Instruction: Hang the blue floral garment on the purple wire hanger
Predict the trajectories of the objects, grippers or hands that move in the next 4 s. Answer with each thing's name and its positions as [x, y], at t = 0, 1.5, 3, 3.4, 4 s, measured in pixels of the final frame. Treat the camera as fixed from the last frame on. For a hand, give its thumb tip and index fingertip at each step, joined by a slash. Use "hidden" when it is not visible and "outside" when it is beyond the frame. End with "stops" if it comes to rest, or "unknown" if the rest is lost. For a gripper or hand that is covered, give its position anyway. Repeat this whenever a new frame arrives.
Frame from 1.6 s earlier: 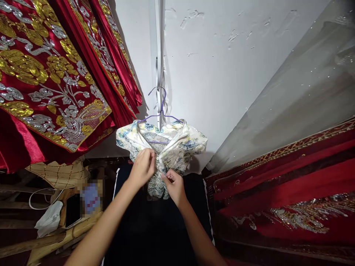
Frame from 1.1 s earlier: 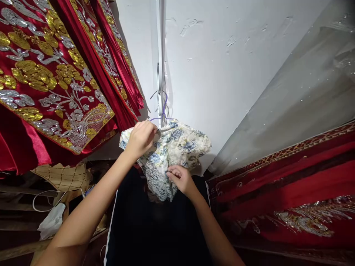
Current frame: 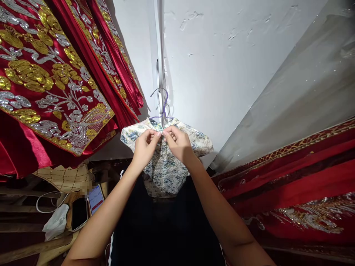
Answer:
blue floral garment: [165, 158] [179, 157] [144, 213] [140, 188] [153, 170]
purple wire hanger: [163, 119] [173, 128] [161, 127] stops
left hand: [161, 134]/[160, 137] [145, 132]/[144, 128] unknown
right hand: [164, 134]/[163, 137] [234, 157]/[238, 159] [160, 197]/[153, 190] unknown

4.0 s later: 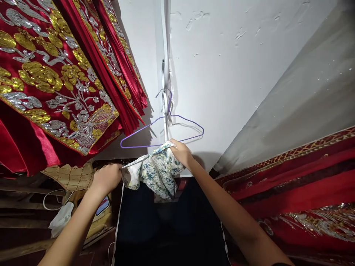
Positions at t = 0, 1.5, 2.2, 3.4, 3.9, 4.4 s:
blue floral garment: [157, 170] [162, 173] [179, 164] [180, 166] [185, 159] [179, 156]
purple wire hanger: [166, 127] [177, 131] [172, 127] [167, 125] [166, 124] [170, 123]
left hand: [118, 170]/[123, 168] [145, 132]/[148, 125] [146, 131]/[149, 133] [141, 127]/[140, 132] [147, 127]/[141, 138] [142, 132]/[140, 131]
right hand: [171, 146]/[169, 147] [177, 159]/[174, 161] [217, 140]/[217, 141] unknown

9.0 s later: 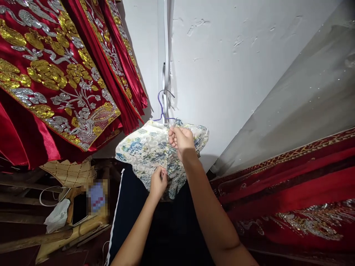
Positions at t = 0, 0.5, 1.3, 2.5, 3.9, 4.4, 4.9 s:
blue floral garment: [163, 155] [166, 158] [169, 152] [167, 187] [162, 171] [169, 162] [171, 156]
purple wire hanger: [164, 120] [164, 120] [164, 120] [164, 120] [173, 132] [166, 125] [162, 122]
left hand: [167, 173]/[167, 176] [165, 138]/[166, 127] unknown
right hand: [170, 127]/[170, 135] [171, 135]/[168, 143] [165, 167]/[166, 177] [161, 180]/[158, 174] [174, 156]/[181, 161] [206, 139]/[204, 136] [216, 147]/[211, 145]

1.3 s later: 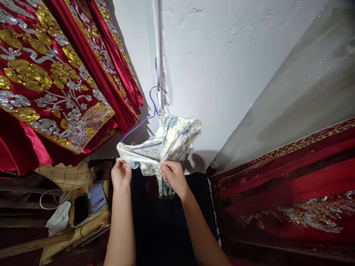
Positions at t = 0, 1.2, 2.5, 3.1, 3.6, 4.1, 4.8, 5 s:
blue floral garment: [165, 151] [164, 186] [158, 171] [166, 160] [167, 155] [165, 156] [163, 149] [162, 151]
purple wire hanger: [155, 124] [155, 124] [165, 130] [159, 123] [154, 120] [154, 120] [158, 111] [151, 112]
right hand: [162, 166]/[163, 176] [157, 179]/[154, 173] [171, 154]/[178, 159] [202, 135]/[201, 133] [212, 143]/[207, 141] [180, 140]/[183, 138] [213, 121]/[202, 128] [201, 122]/[189, 130]

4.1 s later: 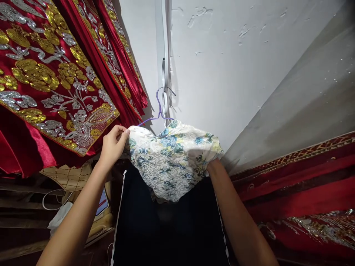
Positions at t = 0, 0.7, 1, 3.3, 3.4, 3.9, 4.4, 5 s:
purple wire hanger: [161, 121] [166, 112] [158, 113] [177, 122] [165, 126] [170, 129] [171, 125] [171, 125]
left hand: [129, 132]/[129, 133] [145, 133]/[146, 127] [156, 134]/[155, 122] [165, 170]/[170, 158] [165, 168]/[167, 155] [170, 181]/[170, 184] [175, 180]/[179, 182] [176, 155]/[163, 155]
right hand: [187, 142]/[189, 141] [223, 123]/[210, 130] [210, 124]/[196, 132] unknown

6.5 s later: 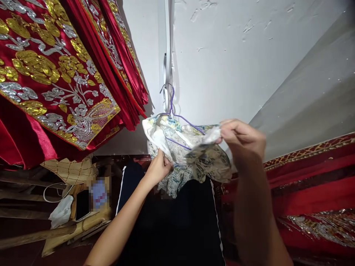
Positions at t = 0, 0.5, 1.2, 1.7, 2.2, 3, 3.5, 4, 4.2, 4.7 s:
blue floral garment: [183, 157] [194, 169] [162, 189] [173, 189] [182, 182] [158, 170] [161, 169] [173, 168] [173, 168] [173, 160]
purple wire hanger: [173, 127] [193, 126] [168, 125] [168, 125] [168, 125] [168, 125] [179, 130] [181, 126] [177, 127] [171, 123]
left hand: [173, 163]/[169, 153] [164, 141]/[163, 133] [154, 174]/[153, 169] [170, 182]/[174, 175] [157, 186]/[153, 188] [123, 154]/[126, 156] [139, 136]/[142, 137] [140, 134]/[128, 143] [136, 132]/[127, 143] [136, 127]/[134, 126]

